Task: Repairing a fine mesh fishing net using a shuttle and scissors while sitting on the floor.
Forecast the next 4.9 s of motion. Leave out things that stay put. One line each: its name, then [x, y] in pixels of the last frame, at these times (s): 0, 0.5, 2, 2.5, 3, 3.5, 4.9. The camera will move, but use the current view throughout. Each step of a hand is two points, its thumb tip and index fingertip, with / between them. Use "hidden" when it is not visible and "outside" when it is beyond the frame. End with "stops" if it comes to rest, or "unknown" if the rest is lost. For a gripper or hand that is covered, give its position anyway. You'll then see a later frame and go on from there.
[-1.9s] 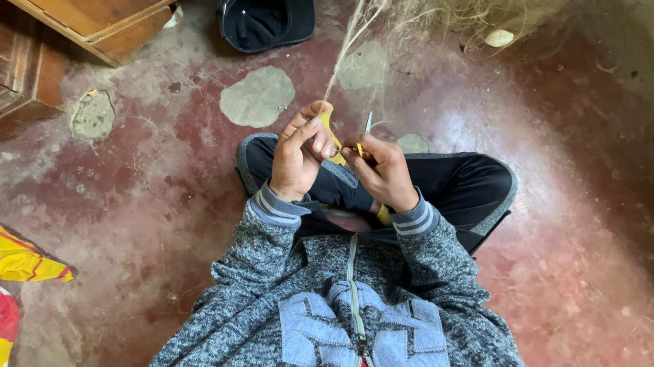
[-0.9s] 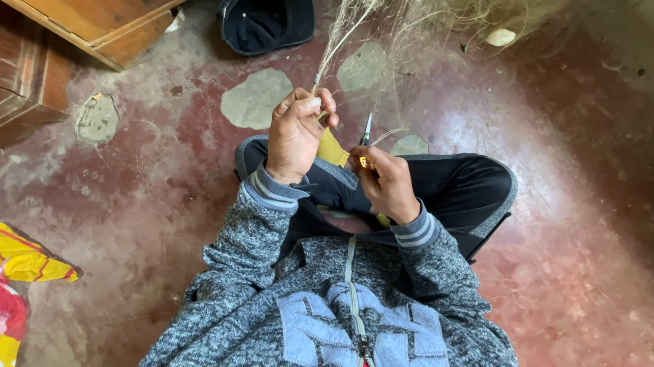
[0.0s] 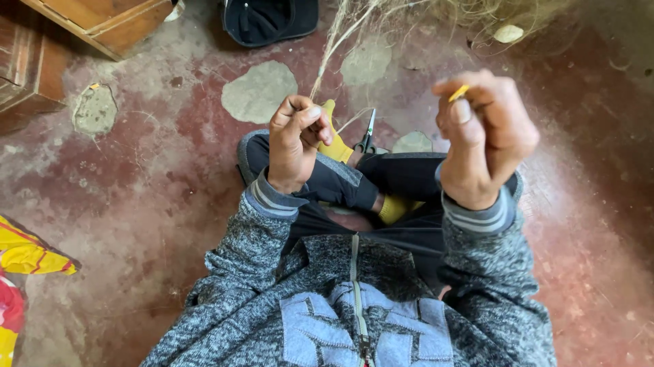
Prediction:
yellow netting shuttle: [459, 94] [329, 7] [382, 93] [357, 87] [343, 93] [344, 97] [380, 122]
fine mesh fishing net: [429, 20] [497, 12] [415, 2] [414, 4] [411, 4] [412, 1] [421, 2]
left hand: [317, 110]/[312, 115] [326, 96]/[323, 90] [318, 81]/[322, 87] [313, 86]/[320, 89] [313, 86]/[322, 87] [314, 89]/[322, 90] [320, 84]/[326, 70]
right hand: [457, 103]/[438, 89] outside/[293, 8] [386, 95]/[393, 87] [373, 83]/[361, 84] [353, 89]/[345, 87] [353, 92]/[343, 90] [367, 132]/[365, 113]

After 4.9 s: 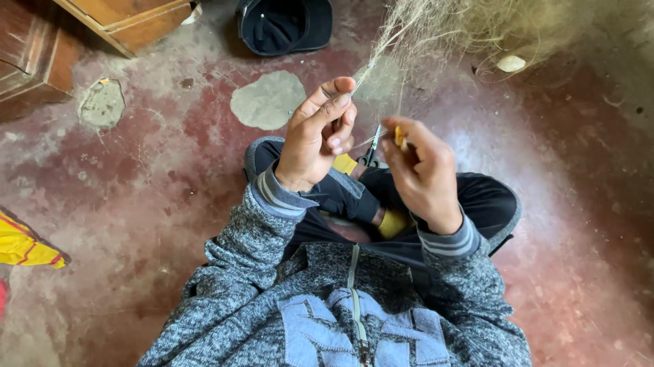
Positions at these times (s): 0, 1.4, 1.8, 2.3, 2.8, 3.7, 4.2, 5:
yellow netting shuttle: [400, 138] [365, 203] [365, 208] [369, 218] [399, 160] [431, 150] [430, 164] [428, 204]
fine mesh fishing net: [448, 29] [466, 34] [469, 34] [469, 36] [470, 38] [457, 41] [461, 39] [444, 36]
left hand: [344, 97]/[350, 84] [376, 111]/[384, 105] [378, 122]/[382, 121] [381, 128]/[382, 130] [369, 116]/[388, 112] [341, 108]/[352, 115] [340, 118]/[347, 130] [326, 118]/[330, 116]
right hand: [386, 146]/[385, 128] [365, 200]/[351, 193] [367, 207]/[355, 199] [367, 216]/[355, 211] [407, 138]/[381, 129] [418, 145]/[410, 145] [426, 161]/[414, 159] [399, 185]/[398, 175]

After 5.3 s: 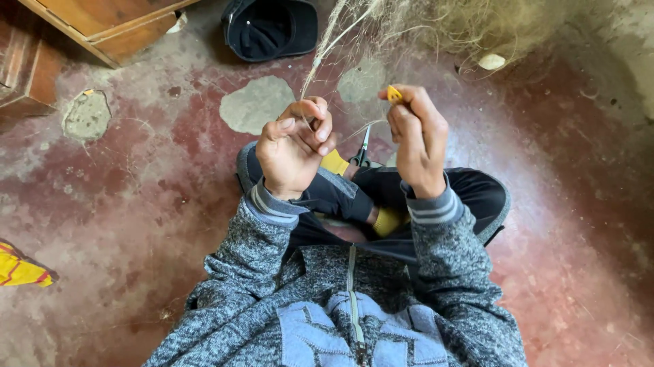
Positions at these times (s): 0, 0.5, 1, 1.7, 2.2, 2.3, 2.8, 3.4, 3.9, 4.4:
yellow netting shuttle: [394, 96] [354, 94] [358, 111] [256, 250] [318, 196] [368, 138] [355, 117] [352, 131] [393, 137] [372, 153]
fine mesh fishing net: [424, 26] [412, 25] [415, 26] [428, 34] [431, 33] [430, 35] [435, 35] [438, 35] [431, 34] [431, 34]
left hand: [292, 122]/[315, 114] [289, 127]/[314, 125] [300, 128]/[319, 127] [335, 140]/[337, 138] [321, 121]/[330, 132] [321, 121]/[331, 132] [326, 124]/[334, 134] [330, 131]/[335, 140] [314, 103]/[326, 110] [308, 102]/[318, 118]
right hand: [401, 103]/[384, 95] [369, 96]/[351, 88] [339, 110]/[342, 116] [263, 235]/[254, 236] [340, 188]/[313, 185] [369, 150]/[355, 140] [360, 121]/[354, 114] [353, 134]/[352, 125] [402, 133]/[402, 128] [352, 150]/[348, 144]

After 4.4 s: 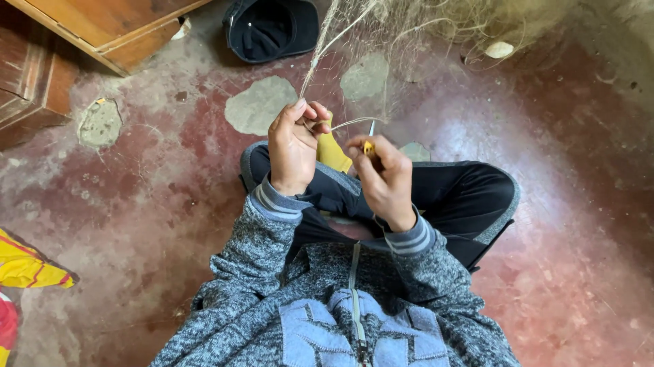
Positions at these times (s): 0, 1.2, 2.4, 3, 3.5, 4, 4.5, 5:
yellow netting shuttle: [369, 150] [341, 177] [358, 180] [358, 187] [359, 198] [375, 107] [354, 97] [352, 89]
fine mesh fishing net: [424, 24] [412, 28] [431, 21] [430, 21] [430, 29] [415, 21] [407, 7] [416, 8]
left hand: [302, 100]/[313, 116] [305, 115]/[311, 134] [333, 101]/[337, 104] [318, 113]/[321, 125] [350, 133]/[354, 119] [322, 104]/[324, 107] [330, 80]/[330, 94] [329, 82]/[335, 88]
right hand: [348, 148]/[343, 142] [335, 175]/[322, 169] [350, 175]/[336, 169] [348, 182]/[335, 176] [343, 188]/[329, 180] [381, 115]/[362, 111] [358, 101]/[350, 94] [356, 96]/[348, 94]

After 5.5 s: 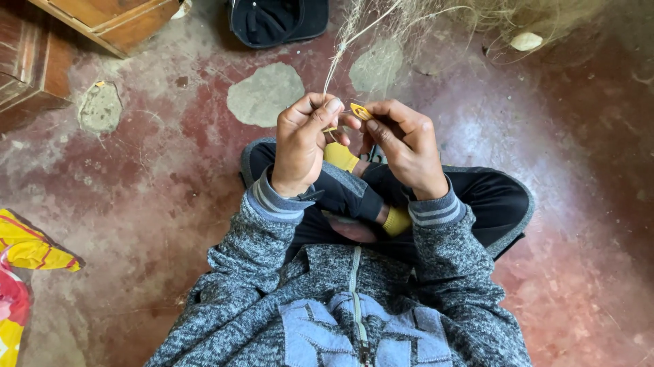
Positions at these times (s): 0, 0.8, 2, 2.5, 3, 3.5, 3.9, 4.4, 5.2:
yellow netting shuttle: [362, 112] [358, 116] [376, 118] [363, 129] [357, 133] [358, 137] [361, 132] [345, 123] [472, 166]
fine mesh fishing net: [439, 22] [444, 25] [440, 35] [437, 38] [434, 38] [434, 35] [434, 37] [427, 36] [428, 36]
left hand: [333, 101]/[339, 106] [346, 112]/[351, 111] [344, 118]/[350, 115] [343, 121]/[351, 116] [341, 123]/[349, 117] [345, 125]/[354, 120] [347, 129]/[354, 126] [345, 127]/[346, 127] [327, 118]/[328, 134]
right hand: [369, 119]/[360, 116] [362, 117]/[355, 109] [395, 121]/[382, 114] [371, 133]/[363, 130] [364, 136]/[359, 134] [362, 138]/[361, 141] [369, 135]/[374, 116] [352, 136]/[345, 114] [473, 167]/[465, 164]

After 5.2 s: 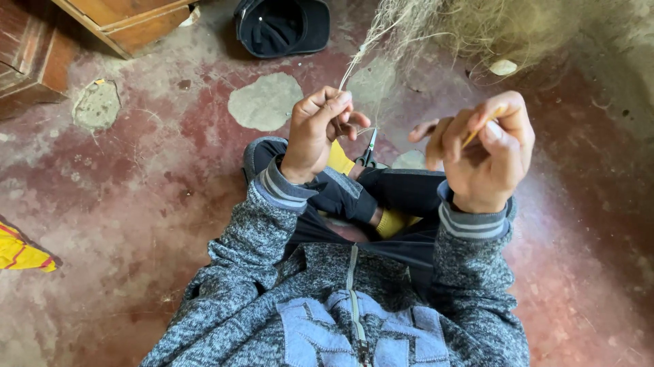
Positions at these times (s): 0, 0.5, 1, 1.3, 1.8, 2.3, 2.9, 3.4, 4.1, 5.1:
yellow netting shuttle: [480, 126] [406, 127] [412, 120] [414, 128] [412, 138] [402, 149] [378, 176] [373, 180] [393, 129] [410, 130]
fine mesh fishing net: [439, 29] [436, 32] [442, 30] [445, 31] [449, 33] [443, 33] [444, 33] [459, 33] [435, 33] [412, 37]
left hand: [346, 98]/[346, 113] [340, 98]/[335, 118] [338, 88]/[332, 104] [336, 95]/[335, 112] [343, 105]/[347, 109] [350, 104]/[349, 89] [357, 111]/[355, 106] [374, 121]/[372, 130] [322, 98]/[334, 105] [324, 95]/[336, 89]
right hand: [481, 126]/[474, 125] [390, 128]/[382, 124] [390, 119]/[385, 121] [390, 124]/[385, 126] [387, 134]/[382, 138] [381, 148]/[373, 146] [360, 171]/[348, 164] [358, 172]/[349, 169] [387, 128]/[373, 115] [399, 123]/[388, 128]

